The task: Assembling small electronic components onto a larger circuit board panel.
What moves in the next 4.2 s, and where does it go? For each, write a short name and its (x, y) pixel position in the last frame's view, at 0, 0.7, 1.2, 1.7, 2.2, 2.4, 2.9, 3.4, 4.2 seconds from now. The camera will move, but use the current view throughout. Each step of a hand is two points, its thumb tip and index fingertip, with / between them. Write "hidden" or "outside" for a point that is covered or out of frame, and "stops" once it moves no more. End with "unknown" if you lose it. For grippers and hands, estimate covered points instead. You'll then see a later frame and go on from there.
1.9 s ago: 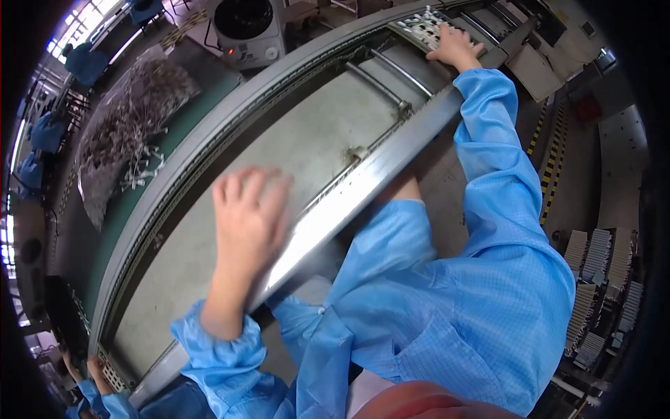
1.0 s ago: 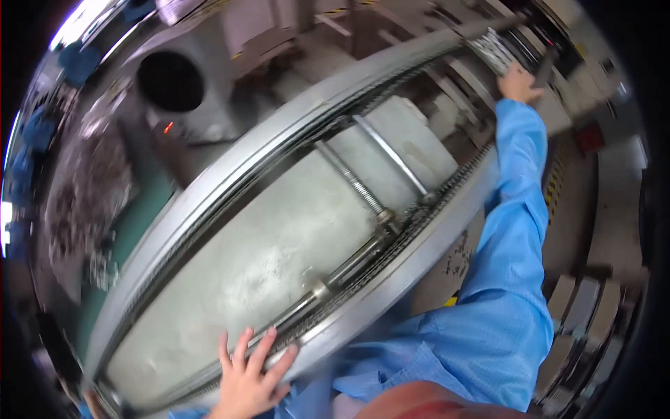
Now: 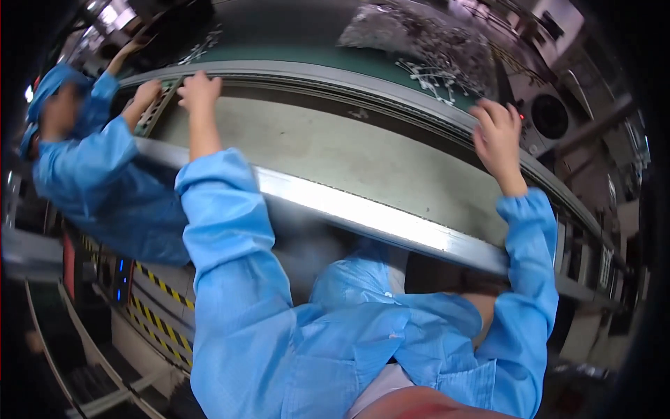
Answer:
short white wire with connector: hidden (447, 64) (462, 96) (477, 138) (491, 146) (492, 136) (483, 134) (475, 138) (469, 141)
left hand: (216, 79)/(202, 72) (221, 78)/(200, 76) (211, 79)/(191, 76) (220, 82)/(202, 71) (219, 79)/(200, 70) (220, 78)/(202, 69) (206, 80)/(185, 79) (207, 81)/(182, 78) (187, 90)/(162, 88)
right hand: (481, 126)/(473, 110) (448, 63)/(447, 53) (491, 132)/(484, 125) (491, 139)/(484, 136) (497, 133)/(486, 131) (495, 135)/(482, 137) (484, 141)/(472, 143) (478, 144)/(467, 147) (475, 149)/(464, 151)

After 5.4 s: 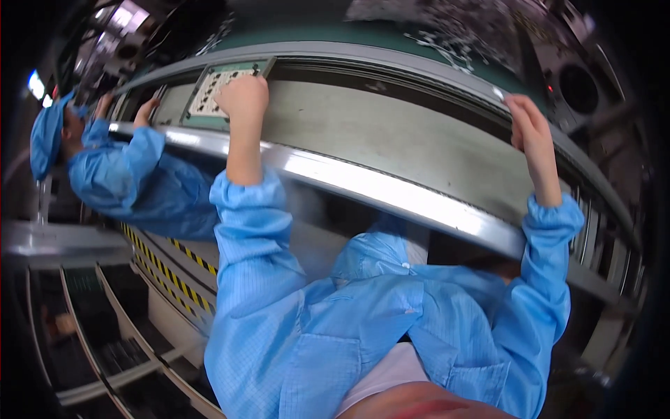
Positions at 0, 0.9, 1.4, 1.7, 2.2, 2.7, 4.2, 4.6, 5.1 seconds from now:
green carrier with white circuit panel: (225, 92) (457, 148) stops
short white wire with connector: (502, 96) (521, 84) (532, 78) (485, 74) (457, 77) (458, 89) (467, 95) (468, 92) (462, 93)
short white wire with connector: hidden hidden hidden hidden (414, 62) (425, 81) (431, 83) (425, 82) (425, 82)
left hand: (258, 78)/(248, 88) (380, 23)/(385, 15) (404, 7)/(401, 3) (424, 34)/(421, 27) (409, 89)/(410, 83) (413, 102)/(415, 98) (412, 110)/(417, 108) (448, 65)/(444, 61) (432, 58)/(429, 56)
right hand: (511, 102)/(501, 100) (529, 96)/(522, 85) (524, 96)/(521, 84) (490, 102)/(489, 88) (462, 99)/(462, 90) (465, 112)/(464, 106) (468, 114)/(469, 107) (465, 114)/(467, 110) (462, 118)/(464, 115)

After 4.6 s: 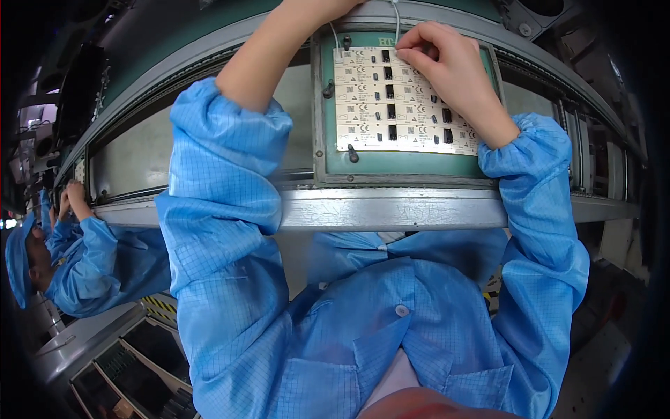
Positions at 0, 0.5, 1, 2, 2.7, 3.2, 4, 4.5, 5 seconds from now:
short white wire with connector: (398, 23) (388, 29) (385, 26) (407, 40) stops
left hand: outside outside outside (332, 81)/(331, 75) (324, 79)/(326, 72) (325, 79)/(327, 77) (328, 80)/(329, 76) (330, 91)/(326, 85) (325, 91)/(325, 80)
right hand: (403, 52)/(404, 46) (400, 59)/(402, 54) (408, 68)/(396, 62) outside outside outside outside (493, 9)/(493, 5) (481, 30)/(474, 28)

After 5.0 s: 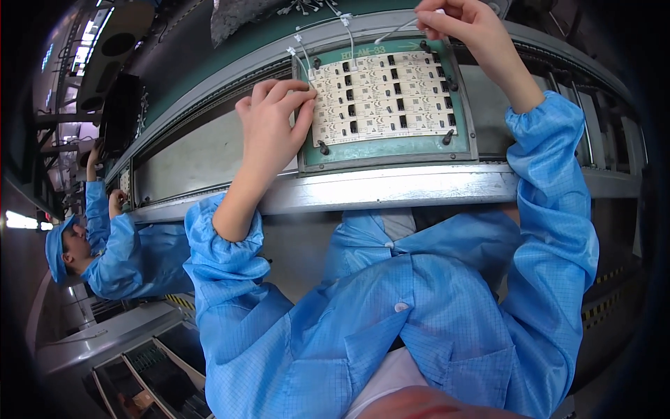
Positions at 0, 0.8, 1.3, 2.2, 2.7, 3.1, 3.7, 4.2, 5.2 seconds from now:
short white wire with connector: (406, 25) (411, 19) (413, 15) hidden hidden hidden (379, 22) (394, 24) (397, 33)
short white wire with connector: hidden hidden hidden (349, 40) (342, 55) (336, 25) (354, 48) stops
left hand: (310, 103)/(310, 95) (288, 21)/(281, 18) (360, 73)/(355, 68) (356, 74)/(355, 69) (339, 76)/(336, 69) (346, 69)/(341, 63) (299, 8)/(289, 1) outside (341, 5)/outside
right hand: (422, 16)/(418, 17) (372, 38)/(368, 34) (391, 1)/outside (414, 24)/(420, 19) (402, 24)/(403, 18) (401, 10)/(401, 4) (419, 34)/(409, 24) (418, 49)/(417, 44) (420, 63)/(419, 61)

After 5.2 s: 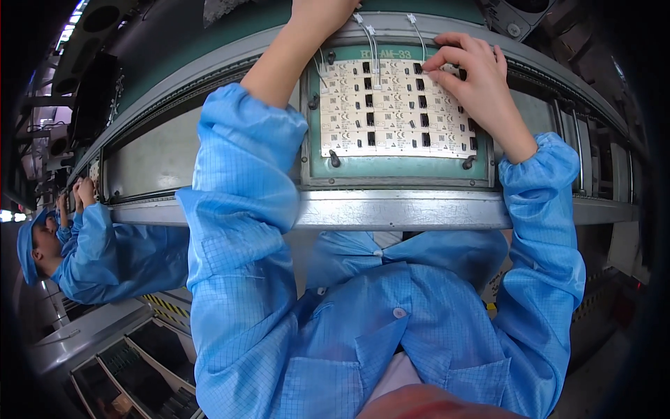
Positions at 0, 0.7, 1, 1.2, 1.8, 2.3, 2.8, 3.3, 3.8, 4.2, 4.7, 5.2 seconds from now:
short white wire with connector: hidden hidden hidden (305, 61) (304, 53) (314, 50) (311, 55) (308, 55) (312, 51) (321, 56) (321, 56) hidden
short white wire with connector: hidden hidden hidden hidden hidden hidden hidden hidden hidden (394, 33) (390, 46) (382, 59)
left hand: outside outside (249, 14)/(250, 2) (285, 101)/(298, 88) (316, 93)/(321, 89) (325, 95)/(325, 89) (319, 101)/(319, 96) (313, 108)/(315, 104) (322, 105)/(325, 100) (326, 123)/(323, 112) (310, 8)/(310, 5) outside
right hand: (435, 72)/(434, 68) (457, 73)/(438, 71) (426, 31)/(417, 30) (365, 10)/(360, 7) outside outside (424, 13)/(417, 6) (419, 10)/(416, 1) (442, 6)/outside (417, 43)/(408, 31) (405, 76)/(406, 69) (390, 90)/(391, 85)

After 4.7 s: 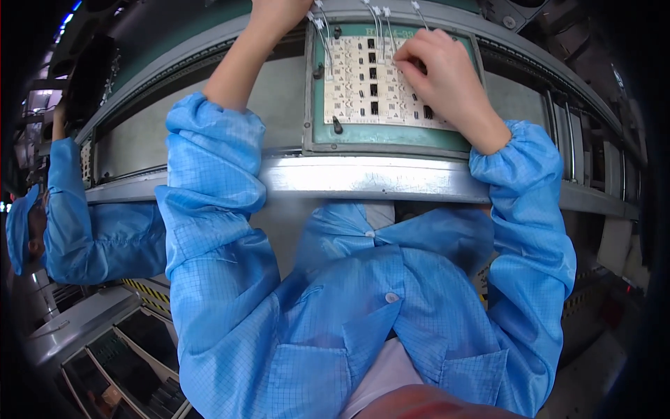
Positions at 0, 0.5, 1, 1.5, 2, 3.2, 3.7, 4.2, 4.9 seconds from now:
short white wire with connector: (390, 34) (382, 45) (382, 42) (387, 41) (388, 40) (379, 45) (379, 45) (379, 45) hidden
short white wire with connector: hidden hidden hidden hidden hidden (313, 59) (320, 56) (324, 60) (323, 69)
short white wire with connector: hidden hidden hidden hidden hidden hidden hidden outside (382, 43)
left hand: outside outside outside (294, 12)/outside (312, 33)/(312, 23) (325, 97)/(328, 90) (319, 96)/(324, 90) (323, 108)/(328, 95) outside
right hand: (403, 63)/(404, 56) (388, 74)/(389, 70) (391, 72)/(389, 66) (398, 69)/(395, 63) (403, 73)/(398, 67) outside unknown

